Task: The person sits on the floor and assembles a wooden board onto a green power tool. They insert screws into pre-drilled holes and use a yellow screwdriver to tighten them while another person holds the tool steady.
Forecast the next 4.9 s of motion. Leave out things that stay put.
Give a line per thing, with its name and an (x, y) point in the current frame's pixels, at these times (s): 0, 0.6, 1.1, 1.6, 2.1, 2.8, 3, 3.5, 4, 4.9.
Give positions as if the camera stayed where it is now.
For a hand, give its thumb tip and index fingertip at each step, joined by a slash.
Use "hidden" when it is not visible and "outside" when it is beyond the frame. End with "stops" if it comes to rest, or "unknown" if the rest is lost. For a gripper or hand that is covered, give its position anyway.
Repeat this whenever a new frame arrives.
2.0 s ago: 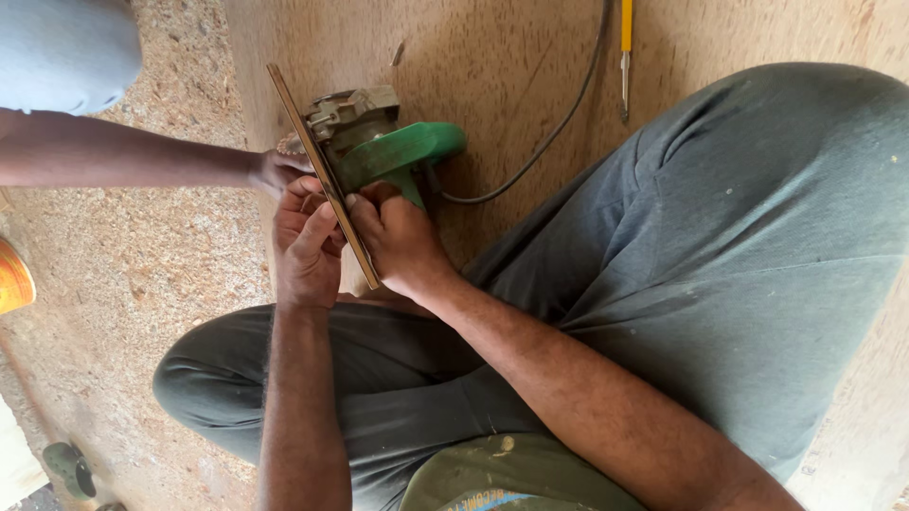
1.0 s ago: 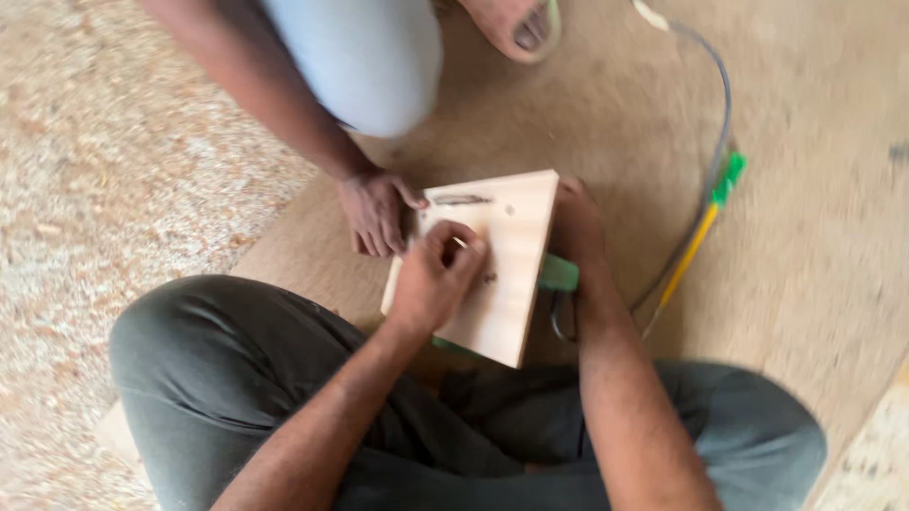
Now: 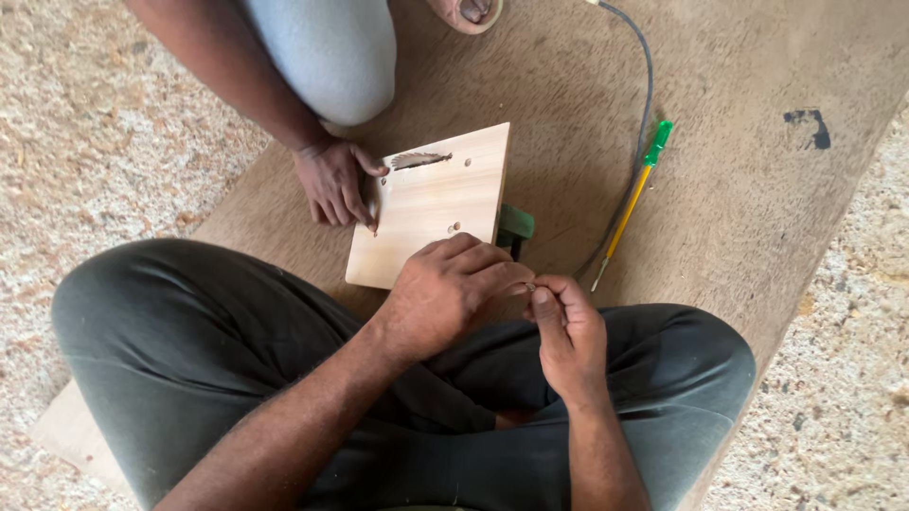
left hand: (513, 296)/(521, 268) (518, 300)/(520, 275) (522, 305)/(523, 278) (520, 309)/(520, 277) (523, 307)/(524, 280) (519, 307)/(523, 279) (518, 309)/(522, 280) (517, 305)/(521, 279) (520, 306)/(523, 278) (513, 318)/(540, 280)
right hand: (536, 292)/(523, 288) (542, 295)/(532, 281) (553, 293)/(529, 297) (553, 295)/(528, 296) (551, 303)/(533, 291) (552, 299)/(526, 301) (554, 296)/(528, 307) (555, 301)/(528, 299) (547, 303)/(531, 299) (548, 303)/(525, 307)

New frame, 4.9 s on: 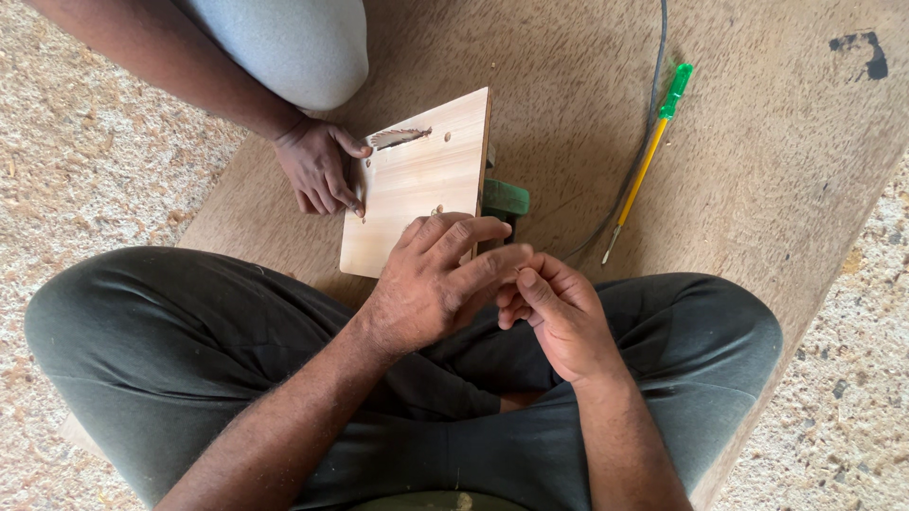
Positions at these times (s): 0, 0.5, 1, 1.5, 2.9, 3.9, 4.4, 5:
wooden board with slot and holes: (419, 185) (419, 185) (419, 185) (419, 185) (419, 185) (479, 108) (497, 101) (490, 56)
green circular power saw: (501, 196) (501, 196) (501, 196) (501, 196) (501, 196) (521, 189) (524, 193) (513, 167)
small metal screw: hidden hidden hidden (317, 121) (486, 246) hidden hidden hidden
left hand: (495, 293)/(519, 250) (493, 285)/(511, 255) (486, 239)/(472, 239) (284, 118)/(320, 138) (476, 244)/(473, 227) (432, 168)/(423, 190) (438, 162)/(422, 175) (439, 137)/(452, 135)
right hand: (533, 273)/(511, 280) (524, 274)/(503, 279) (514, 278)/(513, 270) (531, 245)/(510, 241) (508, 255)/(504, 239) (620, 35)/(603, 44) (570, 40)/(584, 64) (605, 76)/(601, 81)

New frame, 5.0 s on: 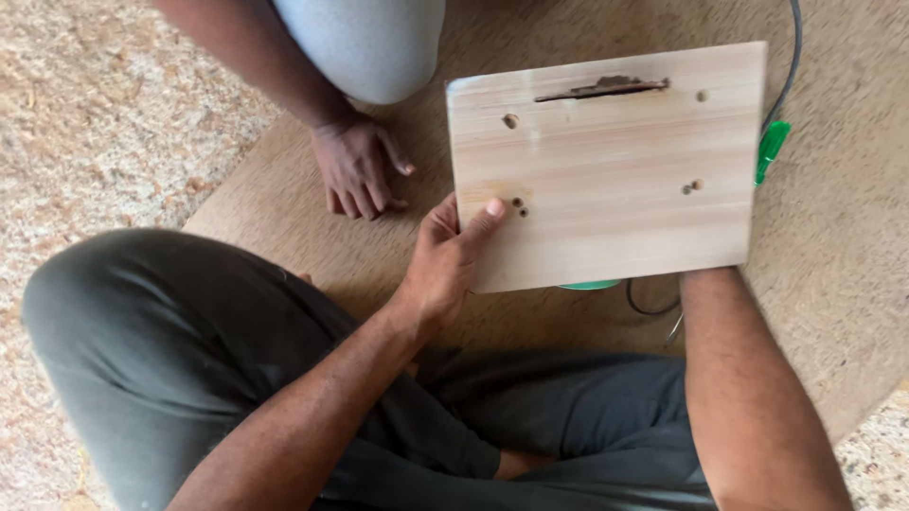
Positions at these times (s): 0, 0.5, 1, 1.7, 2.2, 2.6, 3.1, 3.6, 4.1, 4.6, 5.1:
wooden board with slot and holes: (604, 168) (577, 214) (541, 198) (531, 207) (512, 216) (498, 207) (509, 209) (506, 214) (501, 214) (491, 219) (493, 200)
green circular power saw: (589, 285) (530, 199) (466, 107) (446, 161) (452, 177) (437, 179) (446, 182) (435, 190) (444, 201) (433, 200) (441, 200)
small metal screw: hidden hidden (563, 294) (502, 260) hidden hidden hidden hidden hidden hidden (452, 274)
left hand: (499, 203)/(512, 196) (496, 240)/(494, 225) (477, 240)/(493, 228) (443, 225)/(483, 253) (480, 247)/(498, 264) (477, 247)/(496, 261) (489, 253)/(500, 262) (442, 252)/(458, 253) (418, 282)/(461, 288) (447, 295)/(462, 279) (440, 253)/(456, 238)
right hand: (687, 143)/(681, 145) (835, 195)/(843, 186) (583, 291)/(584, 277) (503, 264)/(518, 262) (511, 257)/(519, 264) (494, 264)/(507, 272) (553, 246)/(544, 255) (554, 297)/(575, 276) (412, 350)/(415, 316) (430, 315)/(468, 274) (445, 308)/(474, 277)

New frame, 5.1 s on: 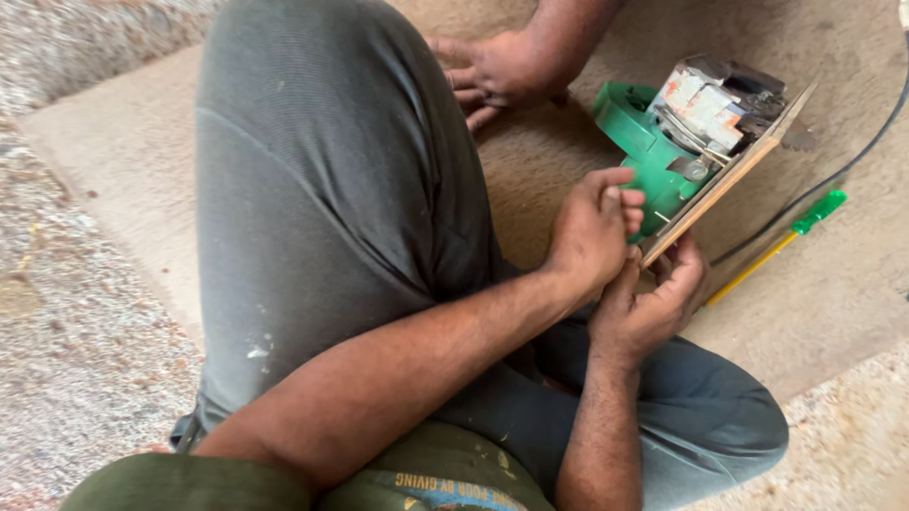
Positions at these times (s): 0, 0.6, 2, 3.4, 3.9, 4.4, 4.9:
left hand: (619, 183)/(630, 176) (644, 207)/(651, 196) (652, 214)/(662, 201) (655, 210)/(663, 207) (652, 217)/(660, 208) (660, 214)/(671, 207) (649, 214)/(658, 213)

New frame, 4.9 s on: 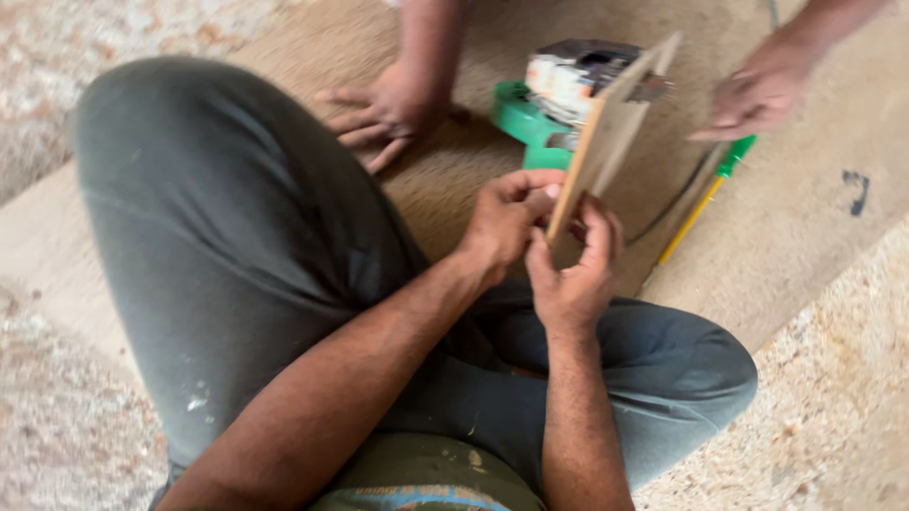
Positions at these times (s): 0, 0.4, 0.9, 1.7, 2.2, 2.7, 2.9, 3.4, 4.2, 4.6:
green circular power saw: (554, 111) (539, 99) (555, 89) stops
right hand: (535, 231)/(578, 194) (530, 229)/(589, 189) (540, 226)/(605, 192) (544, 227)/(611, 192) (541, 228)/(606, 190) (539, 229)/(607, 192) stops

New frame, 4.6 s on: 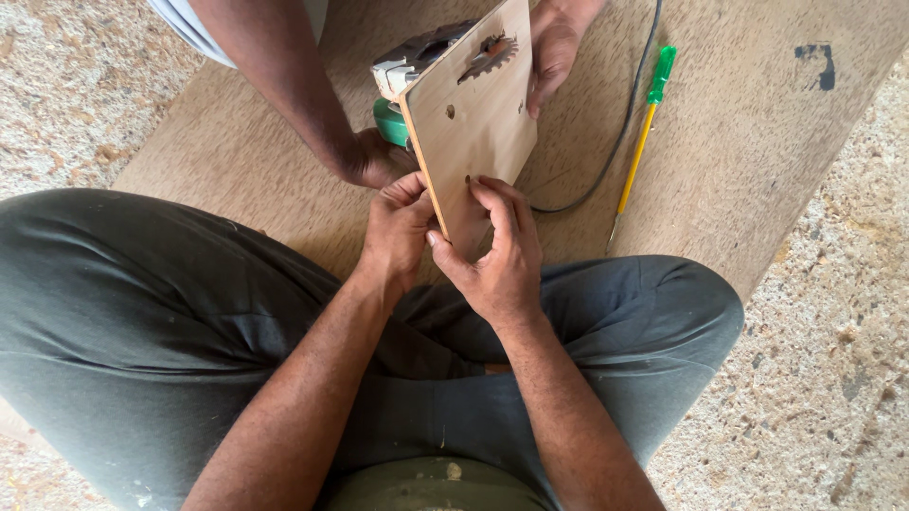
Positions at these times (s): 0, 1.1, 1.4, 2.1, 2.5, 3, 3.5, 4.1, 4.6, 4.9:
wooden board with slot and holes: (472, 122) (483, 130) (501, 137) stops
green circular power saw: (395, 97) (411, 115) (433, 126) stops
left hand: (444, 185)/(454, 183) (453, 188)/(468, 191) (467, 201)/(479, 193) (471, 202)/(482, 196) (468, 199)/(482, 197) (470, 197)/(483, 199) (468, 198)/(481, 203) (473, 197)/(487, 205) (466, 192)/(483, 202) (472, 196)/(483, 202)
right hand: (434, 235)/(475, 182) (435, 245)/(471, 196) (440, 248)/(479, 210) (448, 254)/(484, 220) (449, 257)/(486, 221) (449, 255)/(484, 222) (446, 254)/(485, 217) (455, 256)/(489, 221) (441, 254)/(480, 215) (450, 254)/(485, 218)

